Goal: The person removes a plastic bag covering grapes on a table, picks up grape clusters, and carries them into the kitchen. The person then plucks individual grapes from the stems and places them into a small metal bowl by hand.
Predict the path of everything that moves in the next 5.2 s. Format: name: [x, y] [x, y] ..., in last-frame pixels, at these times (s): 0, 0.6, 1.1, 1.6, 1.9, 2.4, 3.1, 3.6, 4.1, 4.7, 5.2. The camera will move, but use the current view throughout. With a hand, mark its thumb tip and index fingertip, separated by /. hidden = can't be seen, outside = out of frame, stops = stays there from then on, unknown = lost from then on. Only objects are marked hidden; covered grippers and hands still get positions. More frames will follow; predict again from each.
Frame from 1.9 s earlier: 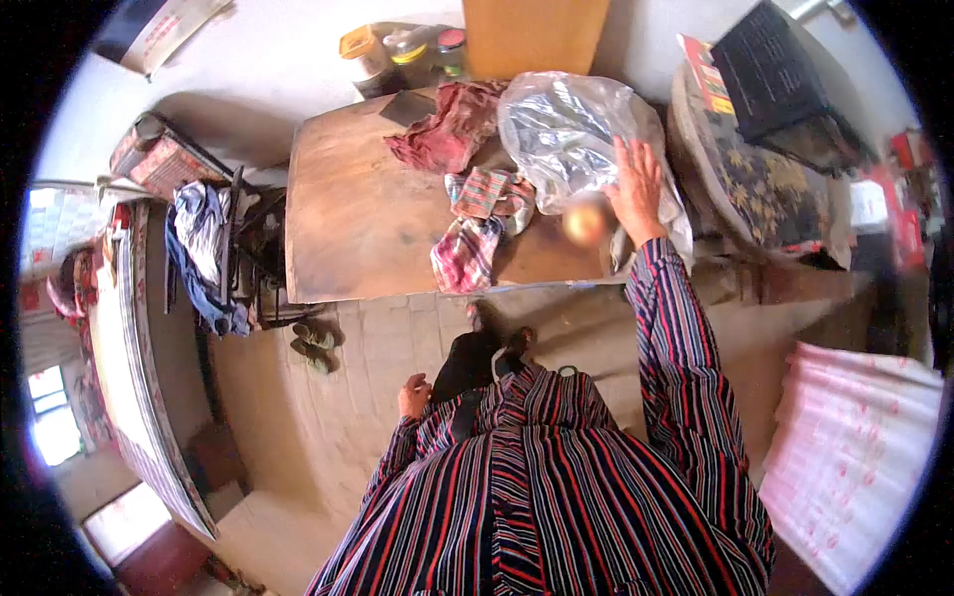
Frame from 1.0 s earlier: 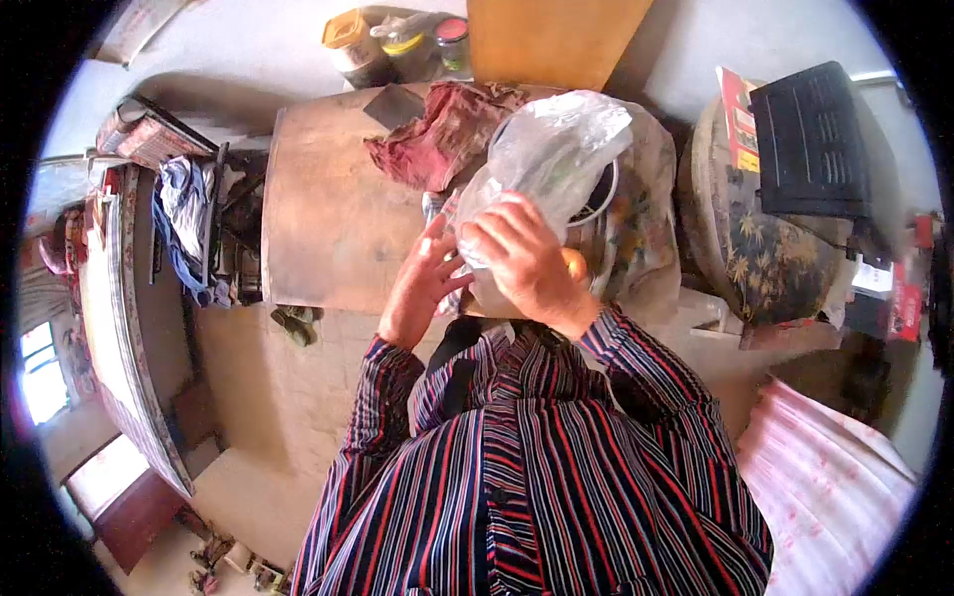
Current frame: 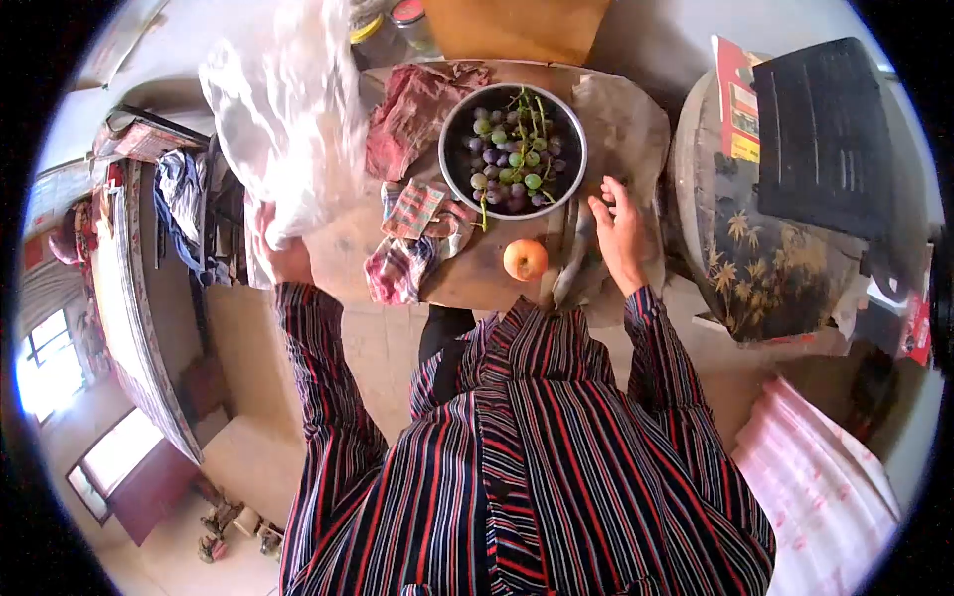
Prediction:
clear plastic bag: [286, 119] [323, 193] [315, 199] stops
sparse green and purple grape cluster: [525, 146] [525, 146] [523, 156] [524, 163] [521, 164] [523, 160] [536, 153] [537, 148] [533, 150] [541, 153] [547, 153]
left hand: [288, 216]/[275, 200] [356, 246]/[347, 238] [325, 252]/[316, 245] [310, 279]/[300, 277] [316, 274]/[300, 271] [340, 258]/[315, 244] [386, 243]/[375, 225] [484, 176]/[481, 164] [483, 170]/[480, 158] [503, 172]/[497, 153] [499, 173]/[493, 156]
right hand: [595, 200]/[606, 178] [562, 174]/[562, 168] [538, 149]/[534, 137] [516, 136]/[518, 137] [518, 137]/[518, 134] [529, 137]/[529, 135] [555, 136]/[552, 137] [557, 132]/[556, 130] [558, 150]/[555, 144] [561, 160]/[558, 154] [566, 161]/[562, 154]

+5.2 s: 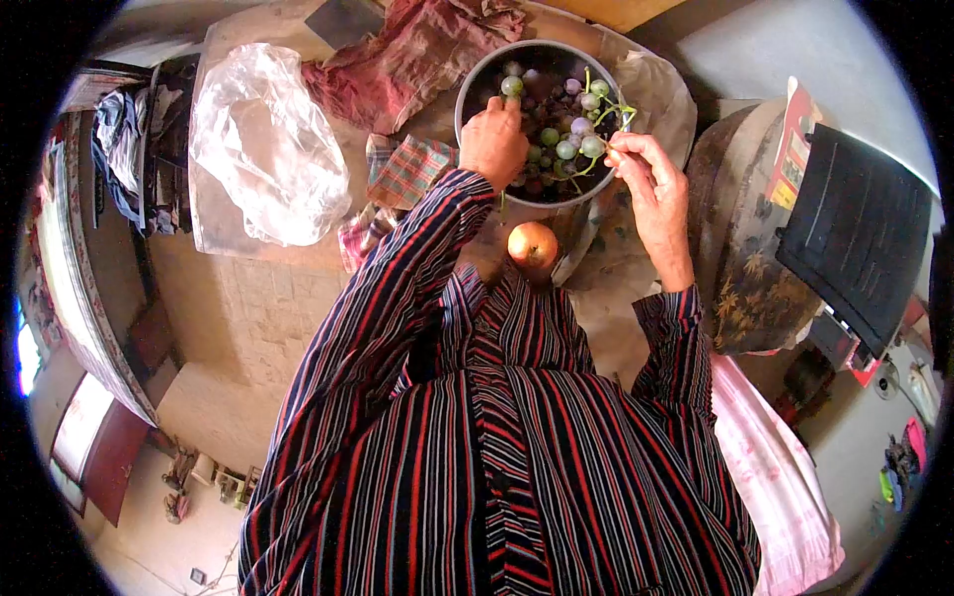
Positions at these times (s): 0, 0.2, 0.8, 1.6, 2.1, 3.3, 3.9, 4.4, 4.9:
purple grape cluster: hidden hidden hidden [564, 88] [547, 92] [552, 108] [569, 104] [593, 107] [626, 126]
sparse green and purple grape cluster: [581, 128] [581, 127] [560, 123] [532, 151] stops
single dark purple grape: hidden hidden hidden hidden [470, 162] [492, 195] [501, 191] [482, 158] [467, 155]
left hand: [514, 135]/[509, 113] [512, 140]/[501, 125] [485, 141]/[497, 135] [465, 129]/[469, 124] [492, 179]/[490, 162] [510, 217]/[510, 193] [522, 217]/[520, 194] [508, 172]/[498, 161] [493, 157]/[488, 153]
right hand: [620, 158]/[617, 147] [623, 156]/[619, 145] [585, 133]/[583, 123] [483, 165]/[485, 143] [553, 95]/[562, 100] [568, 120]/[569, 121] [591, 115]/[593, 115] [624, 119]/[630, 118] [669, 136]/[674, 135]

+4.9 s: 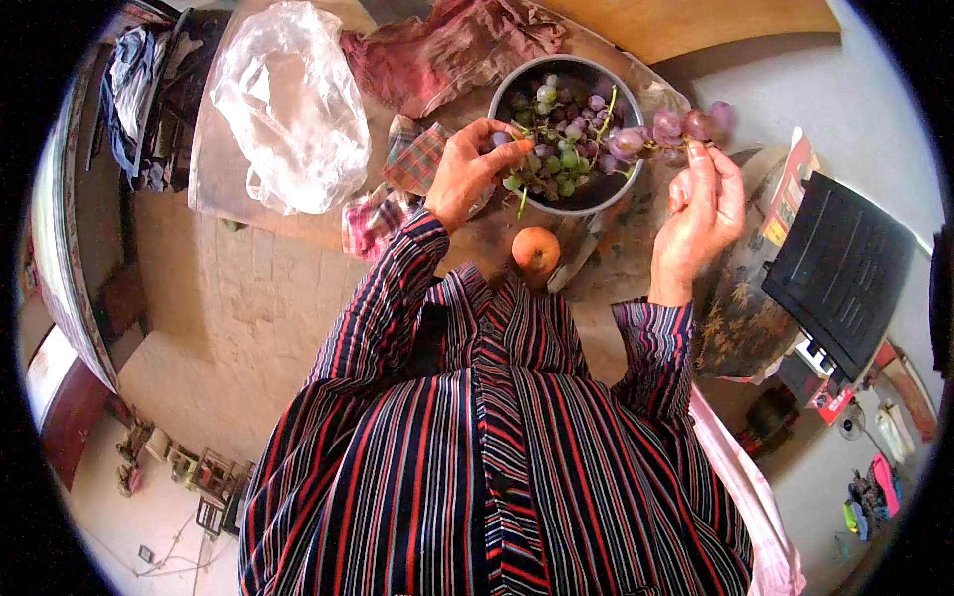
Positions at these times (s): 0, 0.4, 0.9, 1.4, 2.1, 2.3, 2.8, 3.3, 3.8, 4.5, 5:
purple grape cluster: [665, 136] [680, 140] [695, 176] [711, 182] [601, 103] [570, 95] [515, 43] [384, 11] [424, 58] [437, 84] [443, 84]
single dark purple grape: [499, 140] [492, 132] hidden hidden hidden hidden [481, 93] hidden hidden hidden hidden
left hand: [526, 146]/[519, 143] [519, 136]/[515, 136] [514, 115]/[519, 121] [592, 108]/[577, 109] [540, 81]/[528, 73] [528, 85]/[524, 83] [499, 94]/[490, 84] [447, 124]/[448, 120] [455, 145]/[459, 140] [455, 173]/[462, 163] [457, 163]/[468, 156]
right hand: [698, 151]/[702, 151] [726, 163]/[728, 163] [731, 196]/[734, 193] [764, 210]/[766, 200] [668, 120]/[674, 113] [634, 108]/[636, 95] [565, 36]/[572, 29] outside [460, 62]/[466, 68] [461, 127]/[457, 129] [491, 182]/[486, 170]

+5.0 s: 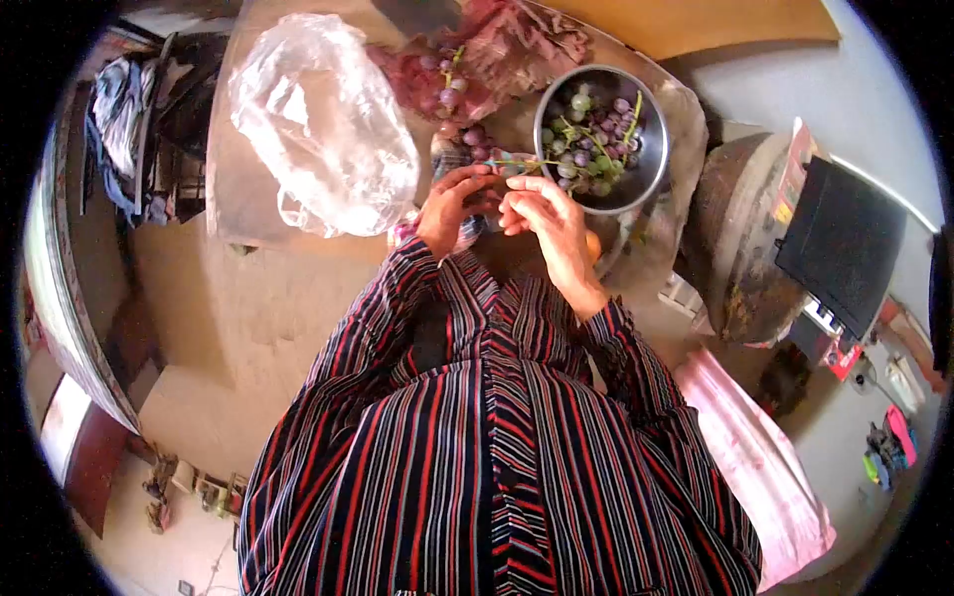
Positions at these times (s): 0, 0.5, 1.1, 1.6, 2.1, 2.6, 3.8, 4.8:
left hand: [478, 177]/[487, 169] [482, 174]/[486, 170] [483, 178]/[488, 175] [485, 179]/[488, 175] [480, 175]/[483, 171] [479, 175]/[484, 172] [481, 176]/[486, 173] [501, 169]/[512, 166]
right hand: [518, 196]/[511, 185] [628, 130]/[631, 121] [606, 119]/[609, 119] [605, 114]/[614, 111] [666, 138]/[647, 118] [587, 121]/[599, 123] [656, 157]/[645, 146] [701, 197]/[672, 185]

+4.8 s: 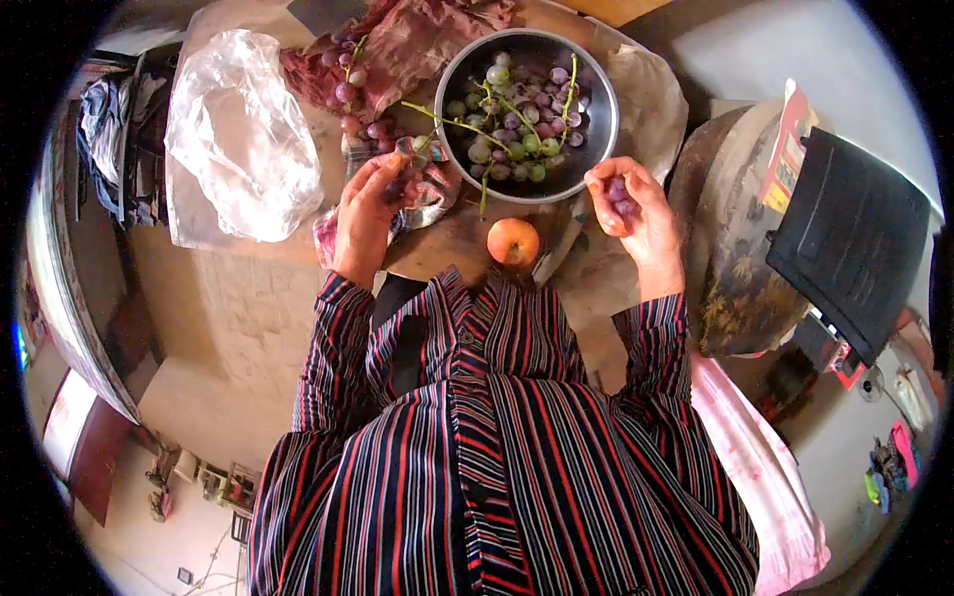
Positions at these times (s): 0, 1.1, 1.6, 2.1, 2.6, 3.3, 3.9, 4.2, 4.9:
sparse green and purple grape cluster: [513, 142] [513, 142] [513, 142] [513, 142] [517, 107] stops
single dark purple grape: [395, 189] hidden hidden hidden hidden [573, 152] [507, 189] [339, 223] hidden
handful of loose purple grapes: [620, 197] hidden hidden [590, 168] [599, 187] [610, 213] [588, 218] [493, 229] hidden
left hand: [388, 164]/[405, 159] [396, 182]/[407, 181] [393, 179]/[405, 178] [432, 130]/[452, 128] [590, 134]/[586, 130] [562, 149]/[574, 134] [485, 177]/[509, 171] [330, 197]/[347, 193] [193, 176]/[200, 173]
right hand: [638, 177]/[599, 164] [566, 129]/[560, 114] [565, 129]/[566, 112] [567, 153]/[574, 132] [616, 171]/[611, 159] [634, 174]/[603, 169] [599, 177]/[572, 166] [476, 190]/[460, 183] [332, 202]/[332, 205]

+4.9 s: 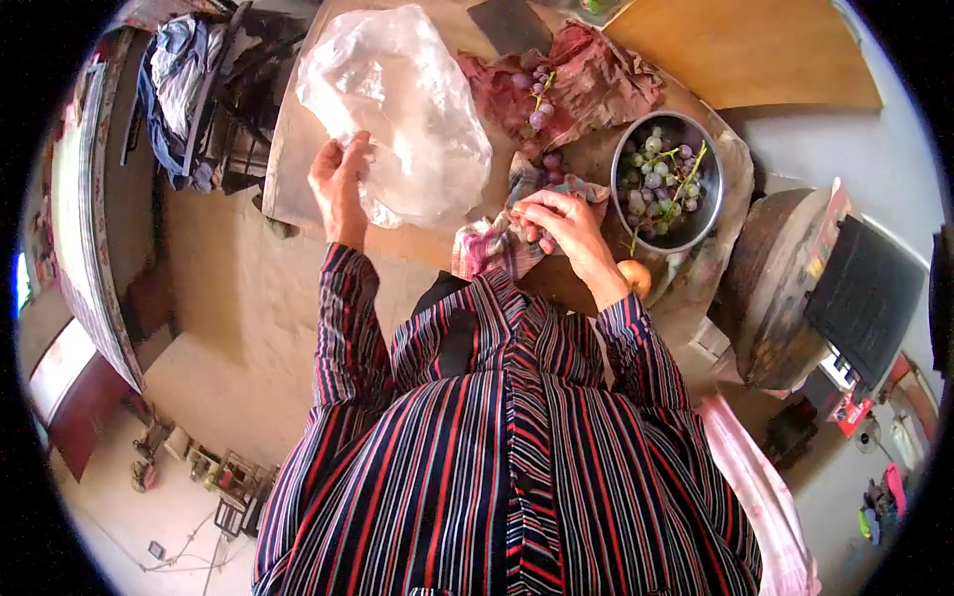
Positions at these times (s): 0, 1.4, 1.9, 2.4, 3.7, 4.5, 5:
clear plastic bag: [398, 116] [592, 143] [620, 175] [608, 158] [664, 157] [636, 179] [632, 194]
left hand: [363, 136]/[366, 136] [540, 110]/[489, 122] [532, 132]/[523, 122] [549, 98]/[530, 91] [594, 154]/[596, 153] [539, 191]/[539, 205] [526, 217]/[520, 217]
right hand: [523, 209]/[517, 212] [690, 226]/[684, 234] [723, 244]/[724, 248] [666, 238]/[661, 251] [678, 273]/[673, 278] [674, 281]/[667, 267] [676, 270]/[668, 271]

